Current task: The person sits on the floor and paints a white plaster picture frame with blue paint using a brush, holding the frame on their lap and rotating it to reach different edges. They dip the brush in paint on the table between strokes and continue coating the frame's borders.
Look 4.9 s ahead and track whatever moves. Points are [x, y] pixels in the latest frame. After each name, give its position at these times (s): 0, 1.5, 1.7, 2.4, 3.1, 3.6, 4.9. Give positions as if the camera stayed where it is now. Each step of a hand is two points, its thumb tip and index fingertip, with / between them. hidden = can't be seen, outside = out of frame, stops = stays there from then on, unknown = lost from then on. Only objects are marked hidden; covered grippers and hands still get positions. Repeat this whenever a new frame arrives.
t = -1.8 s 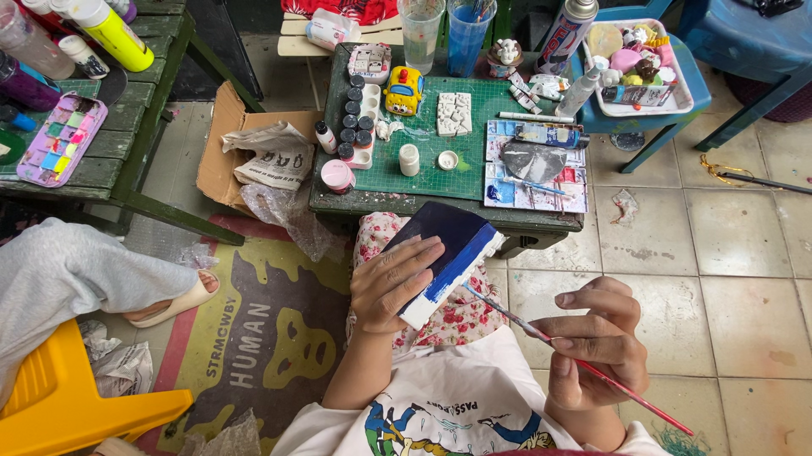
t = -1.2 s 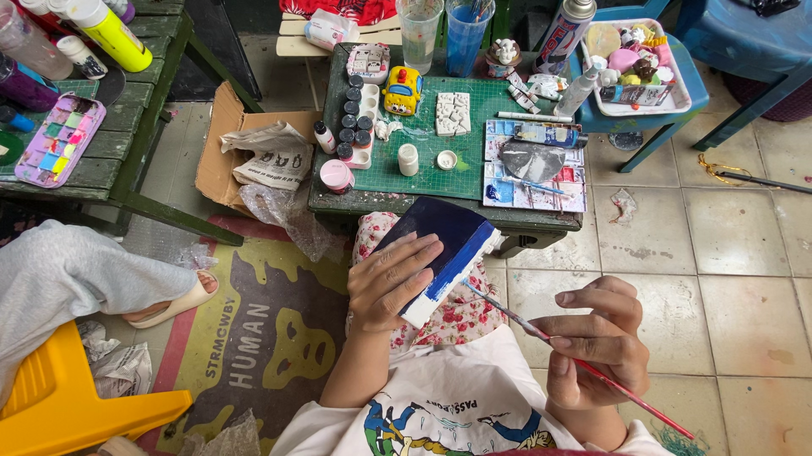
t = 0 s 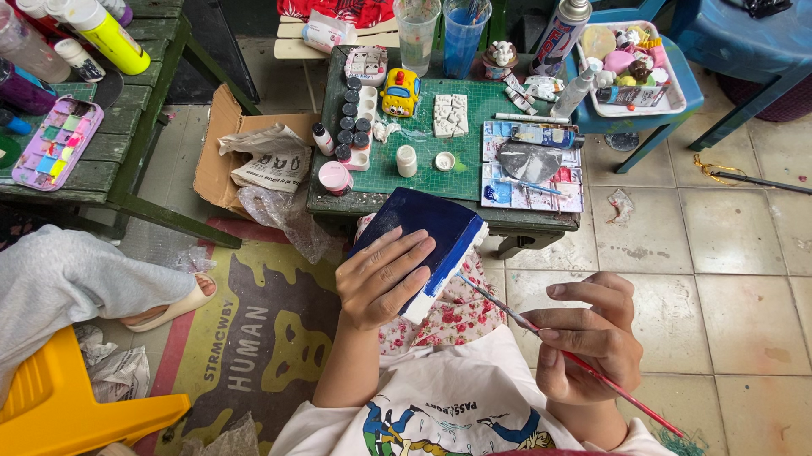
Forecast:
red-handled paintbrush: [571, 357] [564, 351] [562, 352] [563, 344] [605, 307] [584, 327] [591, 331]
left hand: [431, 272]/[424, 268] [426, 271]/[421, 268] [424, 272]/[418, 266] [421, 271]/[417, 268] [431, 288]/[410, 262] stops
right hand: [547, 331]/[555, 331] [540, 327]/[550, 328] [539, 325]/[549, 329] [538, 320]/[550, 323] [607, 310]/[595, 298] [577, 323]/[568, 308] [571, 322]/[567, 309]

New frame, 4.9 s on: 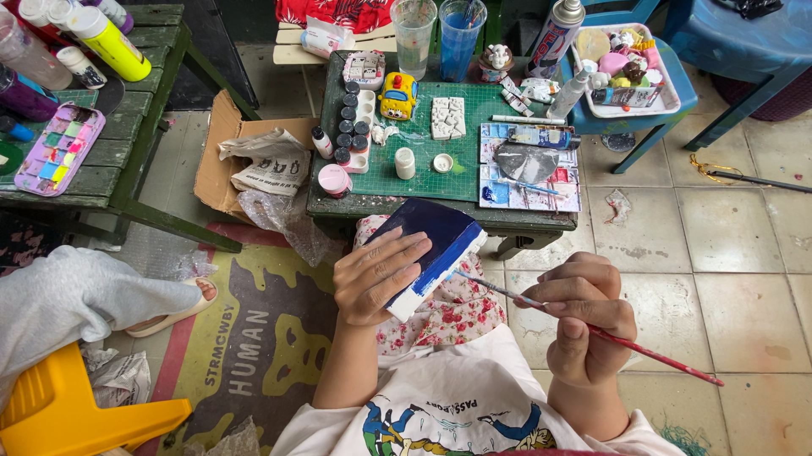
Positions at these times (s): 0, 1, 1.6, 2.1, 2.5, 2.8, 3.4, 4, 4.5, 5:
blue and white plaster picture frame: [422, 256] [420, 256] [417, 255] [417, 256] [418, 255] [417, 255] [417, 255] [416, 256] [415, 256] [403, 230]
red-handled paintbrush: [587, 327] [588, 332] [595, 329] [596, 333] [597, 330] [598, 326] [596, 327] [599, 327] [594, 329] [676, 275]
left hand: [432, 291]/[416, 265] [430, 296]/[418, 268] [430, 282]/[421, 271] [432, 287]/[423, 274] [432, 285]/[423, 274] [432, 286]/[423, 275] [432, 288]/[421, 275] [434, 290]/[423, 274] [427, 284]/[420, 272] [387, 232]/[374, 208]
right hand: [568, 318]/[563, 306] [565, 319]/[558, 311] [562, 312]/[557, 308] [562, 316]/[557, 309] [563, 314]/[557, 307] [563, 310]/[559, 308] [564, 311]/[559, 307] [563, 308]/[558, 304] [557, 310]/[555, 305] [679, 269]/[667, 265]

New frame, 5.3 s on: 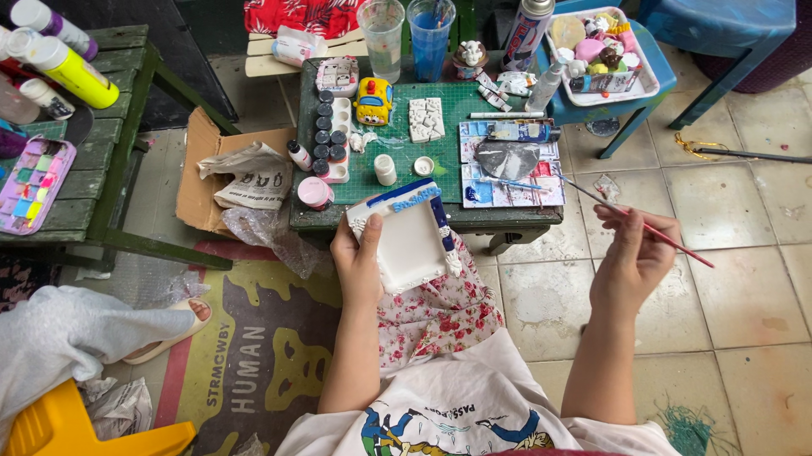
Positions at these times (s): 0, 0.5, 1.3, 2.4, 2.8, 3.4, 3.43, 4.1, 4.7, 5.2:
blue and white plaster picture frame: [405, 237] [417, 232] [399, 236] [404, 234] [424, 255] [411, 256] [409, 255] [393, 244] stops
red-handled paintbrush: [634, 220] [584, 211] [519, 209] [577, 235] [605, 293] [610, 256] [615, 249] [522, 209] [513, 201] [512, 200]
left hand: [372, 218]/[374, 203] [386, 204]/[391, 199] [368, 211]/[374, 206] [393, 240]/[376, 220] [428, 283]/[403, 253] [416, 277]/[388, 252] [413, 276]/[386, 250] [393, 259]/[372, 236] stops
right hand: [633, 215]/[635, 217] [582, 201]/[584, 200] [511, 202]/[512, 199] [584, 231]/[587, 233] [614, 290]/[615, 296] [620, 250]/[615, 257] [613, 241]/[609, 246] [512, 199]/[512, 198] [503, 194]/[503, 192] [501, 193]/[500, 191]

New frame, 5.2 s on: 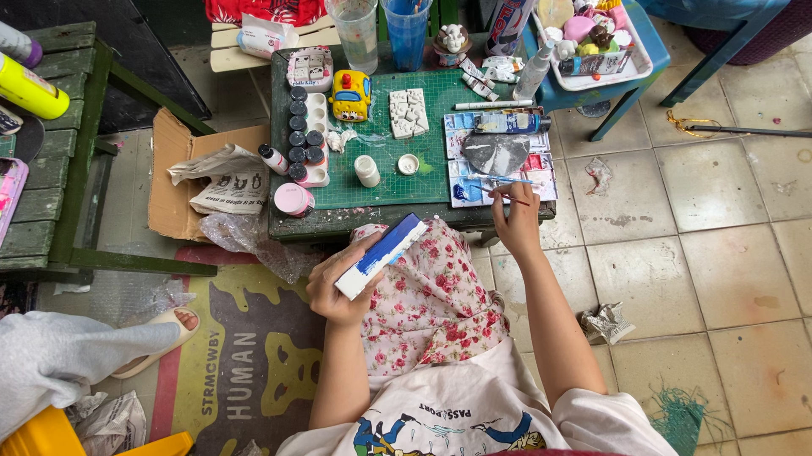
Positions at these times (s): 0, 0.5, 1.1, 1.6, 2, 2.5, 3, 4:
blue and white plaster picture frame: [381, 256] [389, 266] [405, 283] [403, 283] [399, 283] [396, 281] [398, 280] [404, 279]
red-handled paintbrush: [502, 195] [569, 233] [585, 349] [573, 358] [574, 362] [573, 355] [563, 357] [555, 361]
left hand: [382, 273]/[359, 247] [393, 283]/[365, 262] [417, 317]/[389, 292] [421, 322]/[392, 295] [416, 321]/[395, 296] [415, 318]/[393, 292] [417, 315]/[388, 288] [420, 304]/[389, 281]
right hand: [491, 188]/[490, 186] [581, 229]/[579, 236] [575, 338]/[582, 331] [551, 337]/[570, 337] [548, 342]/[565, 340] [545, 328]/[564, 333] [537, 329]/[561, 334] [530, 333]/[551, 336]

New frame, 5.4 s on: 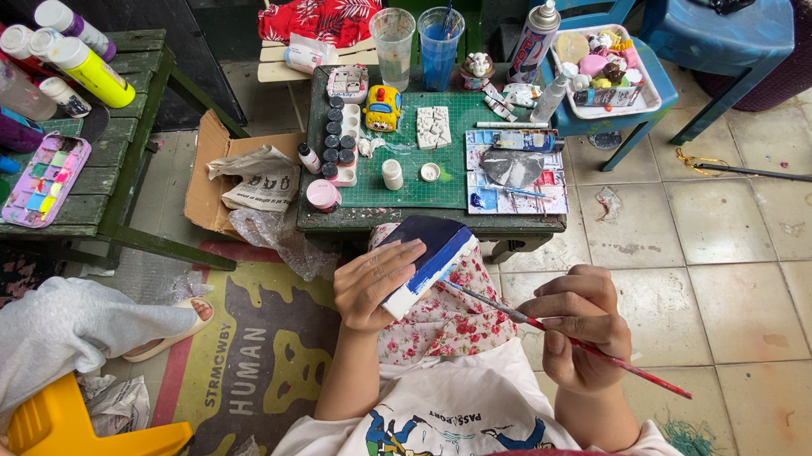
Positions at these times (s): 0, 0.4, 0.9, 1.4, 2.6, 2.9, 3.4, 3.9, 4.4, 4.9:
red-handled paintbrush: [566, 337] [567, 336] [564, 340] [567, 341] [579, 329] stops
left hand: [437, 291]/[411, 265] [437, 293]/[413, 266] [434, 293]/[414, 266] [435, 292]/[417, 263] [434, 295]/[412, 267] [433, 295]/[411, 267] [430, 295]/[410, 268] stops
right hand: [545, 322]/[564, 322] [545, 311]/[562, 316] [538, 320]/[559, 323] [542, 314]/[560, 322] [553, 308]/[570, 310] [544, 307]/[561, 312] [545, 308]/[562, 311] [547, 303]/[566, 305] stops

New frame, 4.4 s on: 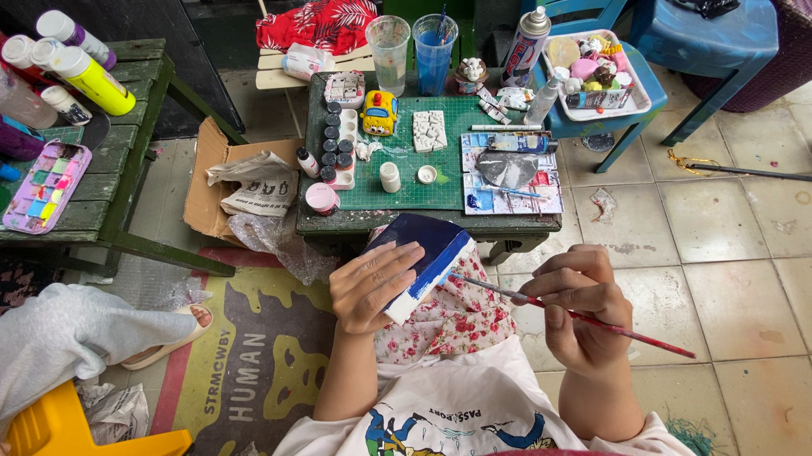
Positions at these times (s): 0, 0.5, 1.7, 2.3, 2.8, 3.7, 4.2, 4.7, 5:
red-handled paintbrush: [571, 314] [572, 320] [567, 332] [564, 328] [559, 333] [569, 322] [569, 322] [568, 318] [563, 320]
right hand: [546, 295]/[565, 300] [546, 296]/[564, 300] [537, 296]/[554, 305] [538, 295]/[555, 304] [533, 299]/[547, 307] [542, 290]/[559, 299] stops

